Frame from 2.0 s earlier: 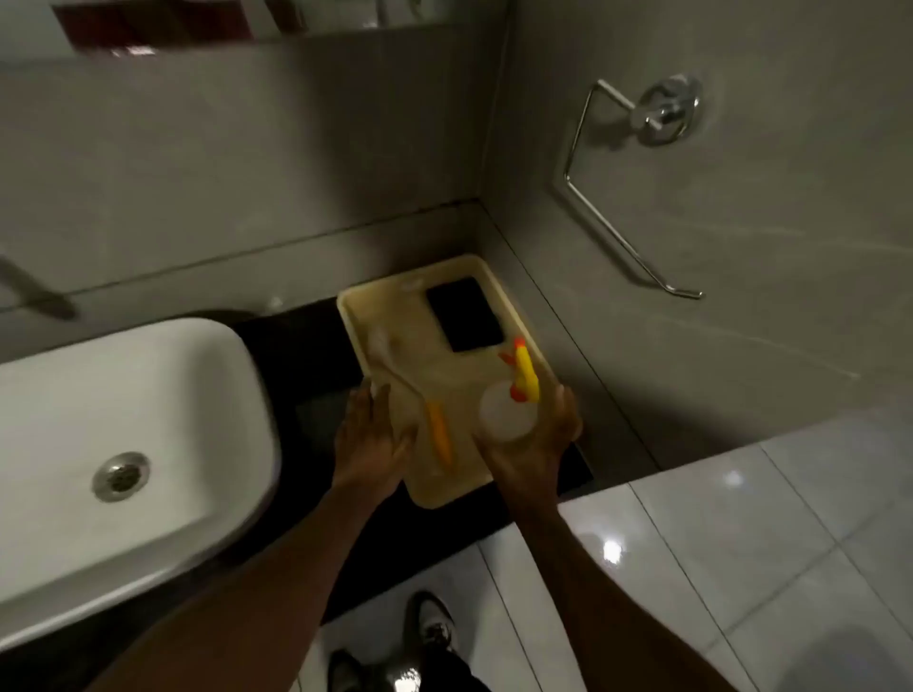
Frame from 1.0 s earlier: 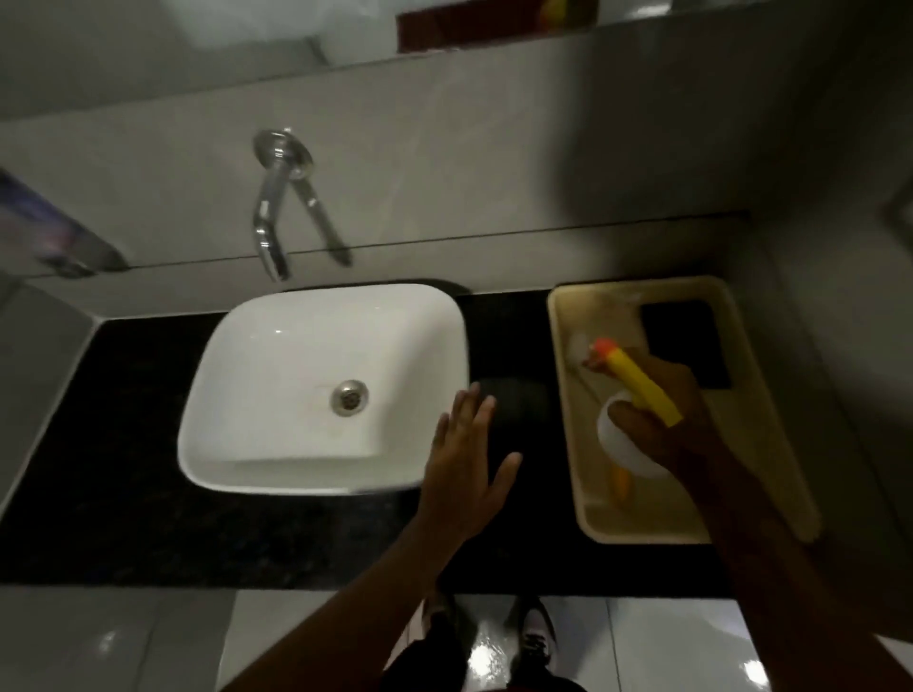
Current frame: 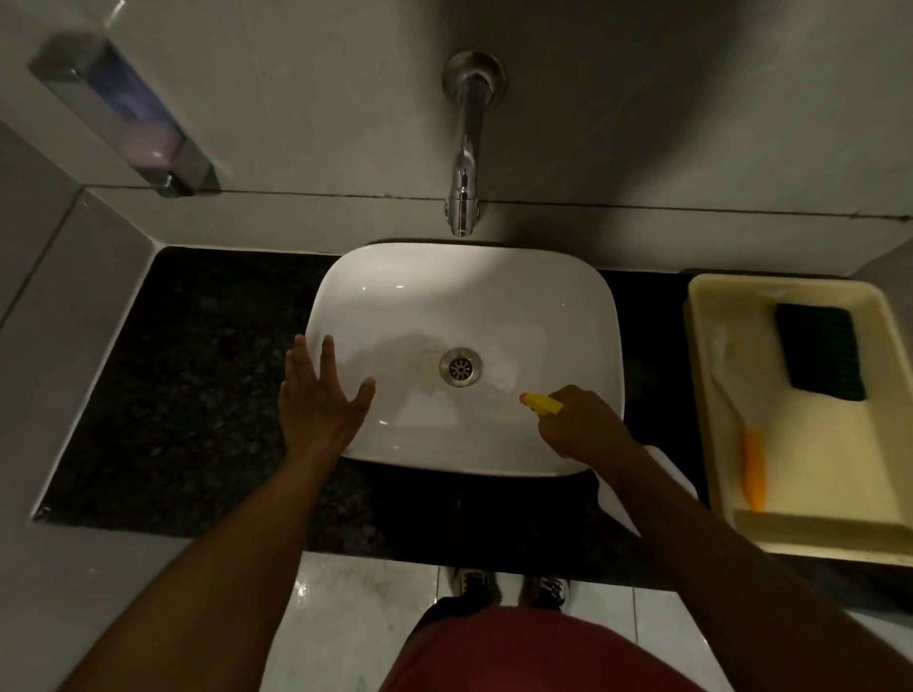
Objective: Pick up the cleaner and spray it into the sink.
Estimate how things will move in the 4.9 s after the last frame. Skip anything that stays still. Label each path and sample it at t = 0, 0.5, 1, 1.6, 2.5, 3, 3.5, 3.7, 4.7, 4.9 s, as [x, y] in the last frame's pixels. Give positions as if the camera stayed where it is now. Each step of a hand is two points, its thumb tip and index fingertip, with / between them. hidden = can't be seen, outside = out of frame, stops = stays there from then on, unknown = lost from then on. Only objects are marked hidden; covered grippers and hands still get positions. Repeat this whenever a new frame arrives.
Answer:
white spray bottle with yellow and red trigger: [628, 478] [626, 479] [576, 502] [588, 379] [596, 328] [601, 326] [485, 322] [519, 308] [862, 476] [849, 478]
left hand: [370, 380]/[323, 337] [368, 376]/[321, 337] [366, 375]/[318, 338] [364, 373]/[320, 337] [361, 371]/[321, 337] [361, 370]/[321, 338] [361, 370]/[322, 337] [360, 370]/[321, 336] [785, 495]/[746, 432] [784, 497]/[755, 432]
right hand: [540, 415]/[539, 418] [552, 403]/[563, 418] [496, 421]/[509, 423] [454, 362]/[471, 352] [470, 328]/[488, 329] [468, 322]/[492, 328] [484, 339]/[491, 340] [508, 327]/[511, 333] outside outside

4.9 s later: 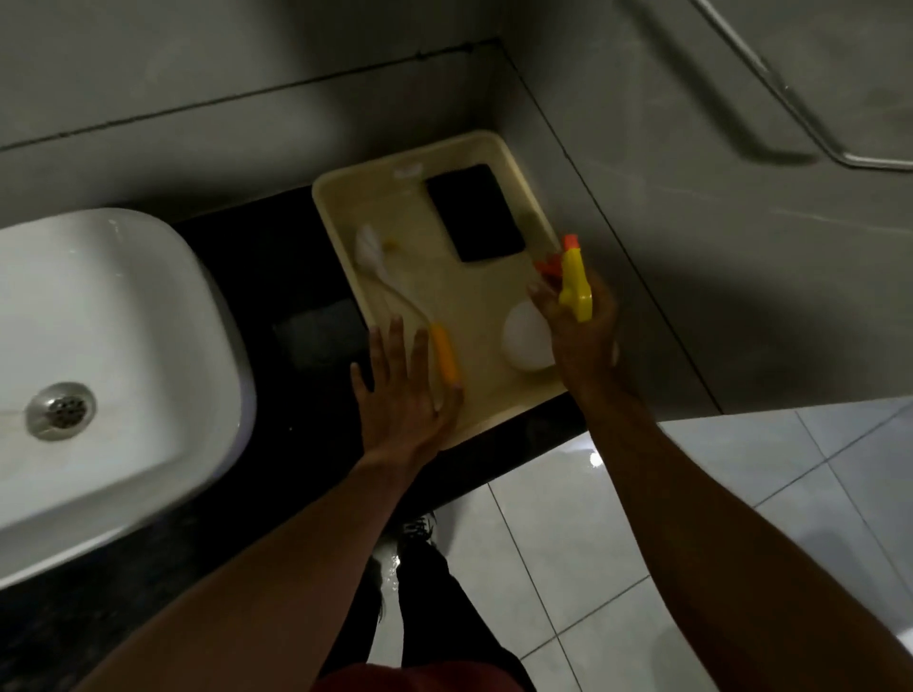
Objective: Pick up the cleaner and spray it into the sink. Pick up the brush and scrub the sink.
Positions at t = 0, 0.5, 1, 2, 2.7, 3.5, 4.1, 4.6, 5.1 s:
white scrub brush with orange handle: [421, 311] [418, 313] [400, 289] [113, 384] [32, 386] [37, 435] [104, 456] [110, 390] [103, 468]
left hand: [457, 381]/[418, 328] [428, 367]/[384, 320] [373, 363]/[320, 291] outside outside outside outside outside outside
right hand: [534, 293]/[556, 272] [442, 367]/[454, 352] [415, 332]/[430, 331] [133, 415]/[148, 442] [10, 408]/[62, 393] [30, 448]/[77, 429] [113, 450]/[143, 443] [118, 395]/[148, 400] [126, 488]/[171, 474]

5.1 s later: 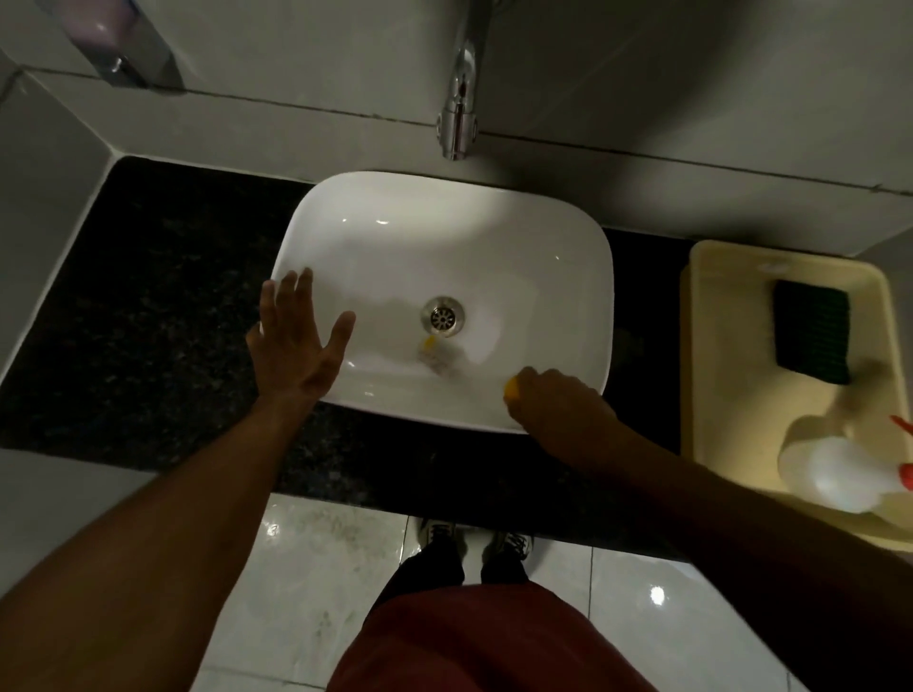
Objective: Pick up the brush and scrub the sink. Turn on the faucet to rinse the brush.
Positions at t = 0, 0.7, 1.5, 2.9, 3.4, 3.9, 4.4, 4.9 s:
white scrub brush with orange handle: [492, 381] [504, 339] [487, 350] [474, 322] [483, 335] [506, 319] [487, 332] [485, 339]
left hand: [347, 317]/[304, 275] [340, 317]/[298, 277] [345, 289]/[302, 256] [472, 136]/[462, 120] [458, 144]/[455, 122] [457, 150]/[461, 132] [456, 148]/[453, 128] [447, 152]/[457, 133]
right hand: [525, 408]/[535, 412] [532, 362]/[540, 363] [509, 372]/[510, 388] [493, 338]/[487, 372] [503, 347]/[492, 379] [521, 336]/[515, 371] [508, 345]/[502, 381] [508, 347]/[486, 382]

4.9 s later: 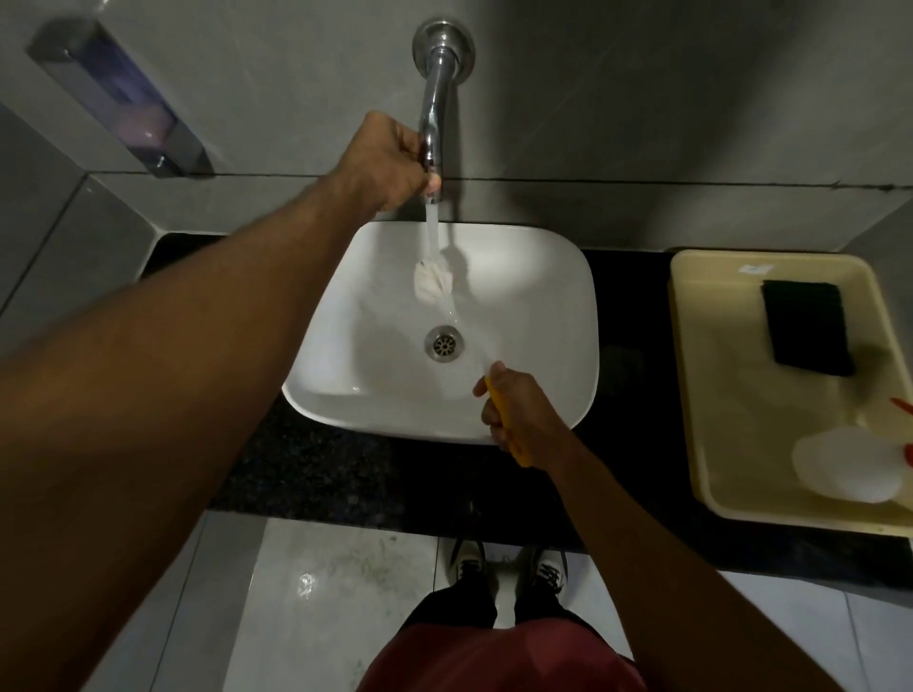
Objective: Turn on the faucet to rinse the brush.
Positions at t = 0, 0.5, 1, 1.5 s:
white scrub brush with orange handle: [475, 355] [466, 347] [471, 342] [706, 394]
left hand: [425, 198]/[431, 182] [427, 196]/[428, 181] [453, 190]/[428, 173] [467, 174]/[427, 170]
right hand: [497, 360]/[479, 394] [482, 361]/[451, 391] [485, 353]/[464, 375] [694, 429]/[692, 444]

